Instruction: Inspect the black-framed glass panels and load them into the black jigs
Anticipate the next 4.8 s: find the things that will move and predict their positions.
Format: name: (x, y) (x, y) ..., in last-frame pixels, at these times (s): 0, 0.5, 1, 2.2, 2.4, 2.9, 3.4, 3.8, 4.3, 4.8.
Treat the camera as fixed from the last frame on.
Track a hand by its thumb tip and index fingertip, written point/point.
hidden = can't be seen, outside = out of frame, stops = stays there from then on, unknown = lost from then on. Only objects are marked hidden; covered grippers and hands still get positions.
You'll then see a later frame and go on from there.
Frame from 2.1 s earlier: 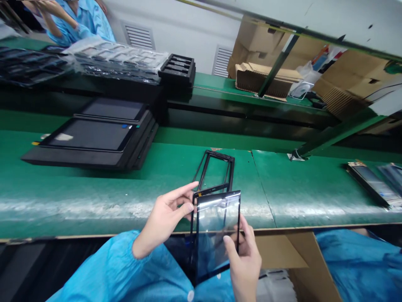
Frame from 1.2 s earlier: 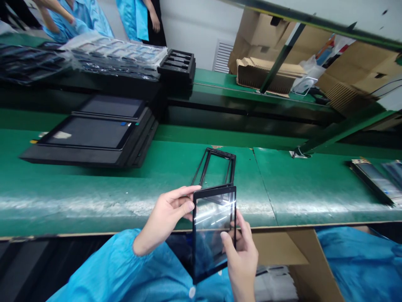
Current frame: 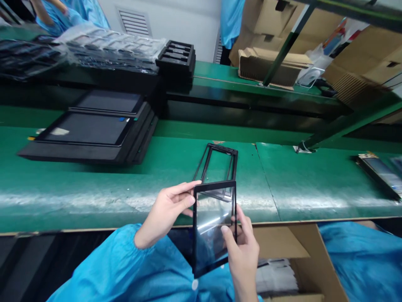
glass touch panel: (215, 228) (216, 225) (215, 240) (215, 253) (213, 234) (211, 229) (210, 237) (208, 242) (203, 246) (207, 247)
black plastic frame: (215, 228) (216, 225) (215, 240) (215, 253) (213, 234) (211, 229) (210, 237) (208, 242) (203, 246) (207, 247)
left hand: (197, 197)/(199, 182) (199, 196)/(200, 183) (200, 213)/(201, 199) (206, 244)/(224, 211) (197, 213)/(205, 198) (192, 205)/(193, 196) (199, 211)/(206, 199) (209, 223)/(221, 218) (205, 209)/(208, 200) (201, 218)/(205, 198)
right hand: (226, 224)/(237, 205) (227, 225)/(238, 207) (246, 207)/(239, 202) (223, 222)/(219, 208) (249, 212)/(236, 213) (259, 214)/(247, 219) (245, 223)/(240, 218) (232, 226)/(227, 216) (244, 213)/(228, 218) (238, 215)/(225, 230)

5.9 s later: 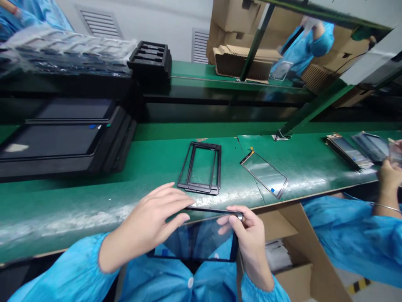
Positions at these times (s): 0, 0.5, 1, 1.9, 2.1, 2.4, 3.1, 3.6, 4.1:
glass touch panel: (196, 235) (193, 242) (187, 251) (178, 284) (179, 284) (180, 283) (190, 270) (199, 249) (191, 253)
black plastic frame: (196, 235) (193, 242) (187, 251) (178, 284) (179, 284) (180, 283) (190, 270) (199, 249) (191, 253)
left hand: (187, 213)/(196, 204) (201, 217)/(203, 216) (190, 208)/(198, 213) (179, 243)/(181, 264) (180, 243)/(178, 262) (184, 244)/(185, 259) (178, 203)/(182, 204) (148, 189)/(147, 190) (190, 230)/(198, 223)
right hand: (229, 213)/(226, 210) (217, 220)/(213, 216) (212, 229)/(207, 226) (202, 245)/(196, 240) (201, 247)/(195, 242) (201, 245)/(196, 240) (211, 232)/(209, 229) (230, 216)/(228, 214) (223, 219)/(222, 217)

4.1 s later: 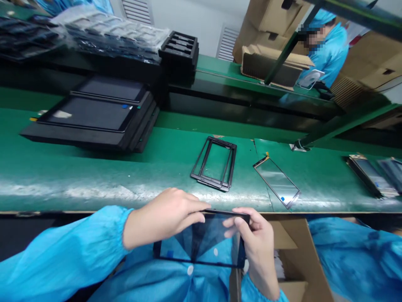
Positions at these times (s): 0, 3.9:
left hand: (204, 217)/(209, 212) (192, 42)/(192, 46)
right hand: (235, 213)/(233, 212) (220, 185)/(213, 182)

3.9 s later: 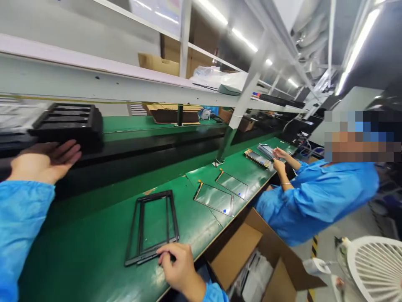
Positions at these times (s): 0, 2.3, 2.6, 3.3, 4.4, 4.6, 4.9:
glass touch panel: (214, 198) (214, 198) (214, 198) (214, 222) (180, 291) outside outside
black plastic frame: (150, 228) (150, 228) (150, 228) (145, 235) (177, 294) stops
right hand: (162, 254)/(153, 256) (296, 233)/(287, 225) (235, 214)/(235, 213) (222, 235)/(215, 224) (195, 272)/(202, 242) (192, 273)/(200, 242) (190, 273)/(199, 242)

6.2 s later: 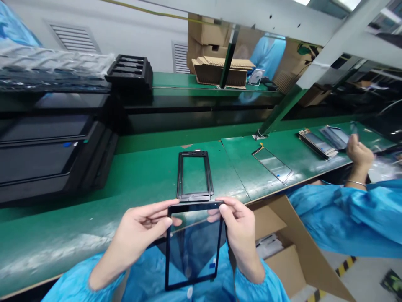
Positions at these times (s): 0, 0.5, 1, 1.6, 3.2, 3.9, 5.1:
glass touch panel: (193, 245) (185, 229) (185, 227) (179, 236) (190, 223) (179, 243) (9, 166)
black plastic frame: (193, 245) (182, 228) (183, 224) (176, 235) (189, 222) (177, 244) (9, 166)
left hand: (173, 216)/(176, 201) (175, 211)/(180, 196) (163, 207)/(156, 198) (181, 215)/(191, 212) (167, 205)/(168, 196) (179, 214)/(189, 203) (77, 178)/(87, 165)
right hand: (220, 202)/(215, 200) (218, 205)/(211, 213) (226, 201)/(219, 210) (218, 214)/(214, 212) (232, 199)/(222, 194) (217, 207)/(216, 203) (196, 207)/(185, 205)

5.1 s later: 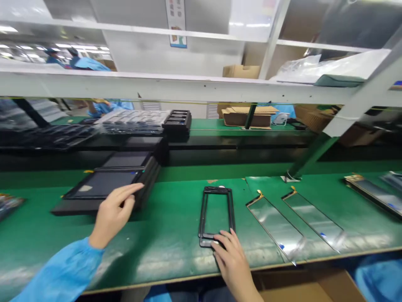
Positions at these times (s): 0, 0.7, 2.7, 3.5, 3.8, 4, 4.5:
glass touch panel: (275, 226) (272, 220) (234, 283) (227, 281) (226, 278) (226, 277) (222, 283)
black plastic frame: (216, 216) (212, 218) (233, 281) (229, 283) (228, 280) (228, 280) (224, 288)
left hand: (138, 198)/(145, 188) (196, 196)/(196, 191) (208, 240)/(209, 228) (208, 241)/(211, 226) (208, 241)/(210, 224) (208, 240)/(210, 224) (209, 251)/(211, 234)
right hand: (219, 249)/(208, 243) (254, 235)/(254, 219) (242, 280)/(254, 256) (244, 279)/(256, 257) (242, 277)/(254, 254) (242, 278)/(255, 254) (257, 263)/(259, 241)

